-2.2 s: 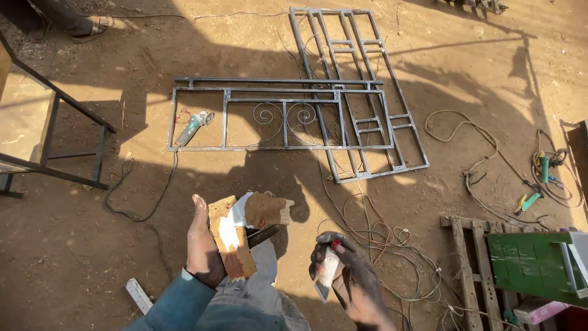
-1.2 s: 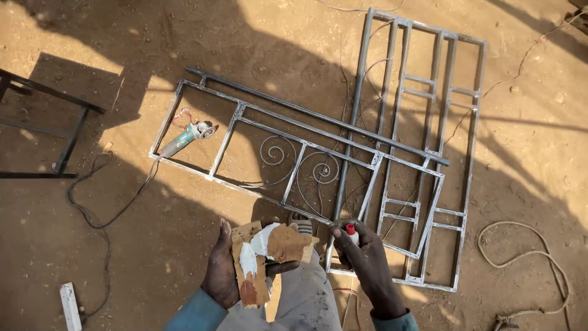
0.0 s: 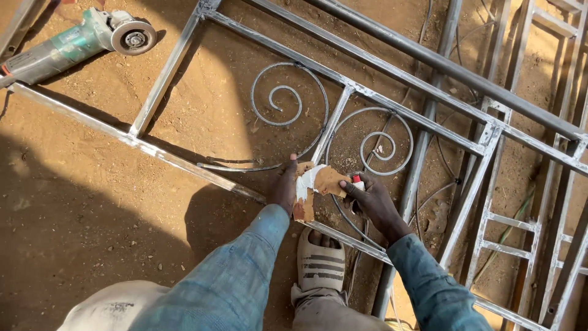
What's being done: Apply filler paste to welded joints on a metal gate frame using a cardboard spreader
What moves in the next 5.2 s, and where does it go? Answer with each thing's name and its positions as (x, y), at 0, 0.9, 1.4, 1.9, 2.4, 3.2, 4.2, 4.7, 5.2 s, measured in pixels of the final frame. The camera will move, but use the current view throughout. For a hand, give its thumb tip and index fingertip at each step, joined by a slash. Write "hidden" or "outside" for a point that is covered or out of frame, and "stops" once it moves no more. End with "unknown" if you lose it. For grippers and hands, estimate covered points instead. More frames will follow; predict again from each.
small white hardener tube: (358, 187) (357, 186) (358, 190) (338, 182) (341, 181) (358, 196) (335, 198) (331, 208) (322, 195)
left hand: (301, 153)/(310, 162) (285, 138)/(283, 154) (336, 157)/(337, 147) (334, 159)/(333, 161) (335, 159)/(328, 163) (360, 162)/(339, 184) (335, 170)/(324, 186) (334, 166)/(312, 186) (314, 161)/(303, 175)
right hand: (342, 183)/(344, 182) (344, 177)/(343, 174) (360, 178)/(352, 171) (333, 180)/(325, 176) (332, 181)/(339, 168) (363, 190)/(348, 204) (324, 202)/(330, 192) (323, 187)/(317, 201) (314, 198)/(315, 195)

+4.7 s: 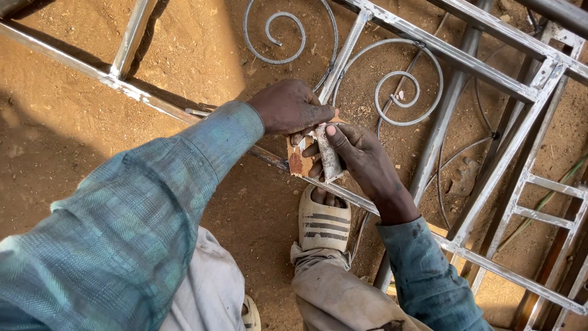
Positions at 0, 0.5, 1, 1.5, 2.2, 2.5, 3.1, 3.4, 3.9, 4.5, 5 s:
small white hardener tube: (328, 154) (322, 142) (318, 148) (318, 156) (314, 163) (315, 164) (316, 159) (315, 159) (318, 158) (319, 151) (316, 150)
left hand: (336, 105)/(309, 129) (312, 99)/(299, 117) (305, 94)/(287, 110) (301, 98)/(288, 109) stops
right hand: (318, 127)/(312, 145) (312, 144)/(315, 142) (311, 148)/(314, 171) (310, 161)/(323, 174) (312, 170)/(324, 177) (312, 171)/(325, 178) (315, 165)/(324, 178) (315, 163)/(325, 174) (313, 159)/(315, 168) (311, 153)/(321, 166) (308, 155)/(322, 164)

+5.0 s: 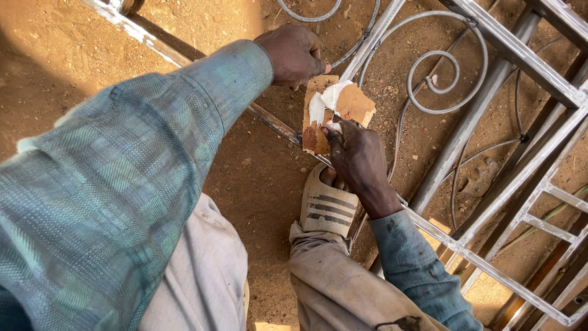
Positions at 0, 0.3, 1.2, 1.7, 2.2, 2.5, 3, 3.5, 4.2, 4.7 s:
right hand: (325, 131)/(339, 143) (324, 131)/(341, 142) (328, 130)/(340, 141) (328, 124)/(344, 144) (328, 126)/(345, 145) (323, 130)/(340, 150) (322, 122)/(338, 147) (328, 123)/(343, 148) (330, 128)/(345, 148) (328, 139)/(340, 156)

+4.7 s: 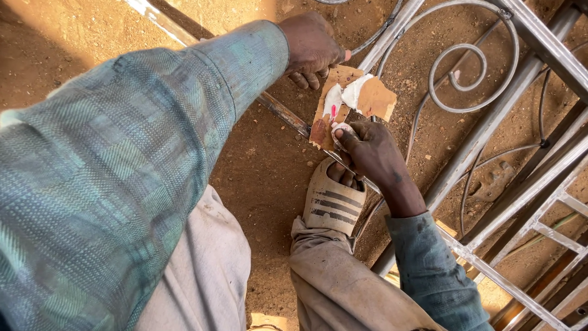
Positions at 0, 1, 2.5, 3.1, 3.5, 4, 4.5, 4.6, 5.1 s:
small white hardener tube: (342, 131) (394, 111) (418, 108) (419, 112) (414, 118) (400, 111) (398, 132) (391, 128) (385, 124)
small red tube cap: hidden (392, 86) hidden hidden hidden hidden hidden (385, 97) (383, 99)
left hand: (345, 54)/(333, 71) (387, 91)/(406, 92) (437, 69)/(444, 72) (429, 80)/(426, 76) (390, 83)/(396, 98) (406, 79)/(402, 79) (397, 107)/(395, 113) (407, 82)/(414, 83) (381, 81)/(393, 84)
right hand: (340, 133)/(352, 152) (386, 113)/(386, 101) (443, 112)/(426, 107) (441, 112)/(438, 115) (430, 113)/(420, 125) (420, 111)/(405, 110) (415, 126)/(394, 128) (411, 125)/(398, 127) (399, 122)/(394, 123)

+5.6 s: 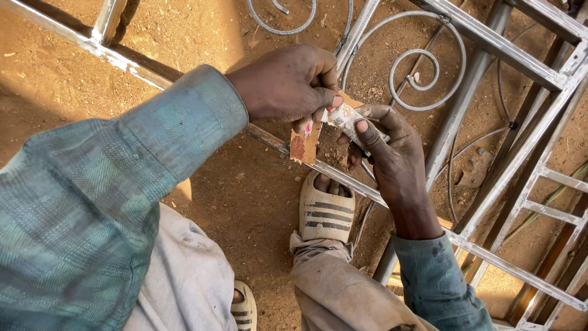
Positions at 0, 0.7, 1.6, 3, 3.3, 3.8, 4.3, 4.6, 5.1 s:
rectangular cardboard palette with filler paste: (305, 140) (305, 140) (305, 140) (331, 114) (334, 110) (330, 108) (329, 110) (329, 112) (340, 106)
torn cardboard spreader: (351, 102) (351, 102) (351, 102) (387, 100) (381, 104) (366, 119) (349, 125) (352, 122) (381, 114)
small white hardener tube: (352, 123) (345, 157) (274, 200) stops
small red tube cap: (330, 108) (327, 140) (251, 212) stops
left hand: (340, 101)/(325, 102) (332, 147)/(345, 125) (287, 123)/(301, 114) (299, 125)/(303, 113) (306, 127)/(308, 119) (304, 122)/(308, 121) (300, 118)/(305, 120) (302, 118)/(306, 119) (305, 121)/(310, 120)
right hand: (358, 124)/(355, 123) (350, 148)/(341, 146) (354, 144)/(353, 146) (380, 114)/(392, 106) (376, 118)/(384, 108) (367, 136)/(375, 126) (355, 137)/(366, 125) (356, 132)/(370, 122) (379, 129)/(391, 118)

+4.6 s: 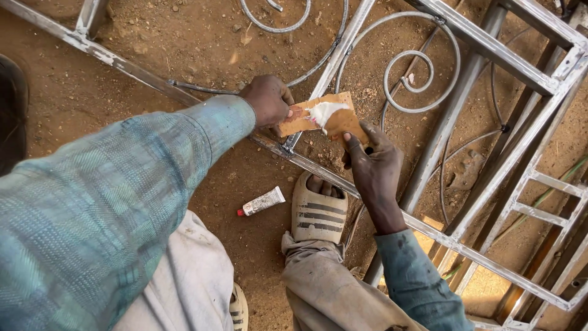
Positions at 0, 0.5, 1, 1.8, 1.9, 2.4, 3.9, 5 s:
torn cardboard spreader: (341, 123) (368, 118) (356, 124) (352, 122) (343, 121) (369, 120) (327, 137) (355, 131)
right hand: (348, 132)/(362, 121) (371, 130)/(384, 118) (360, 139)/(372, 125) (358, 136)/(370, 125) (348, 134)/(360, 121) (368, 134)/(377, 123) (338, 158)/(330, 144) (352, 143)/(360, 142)

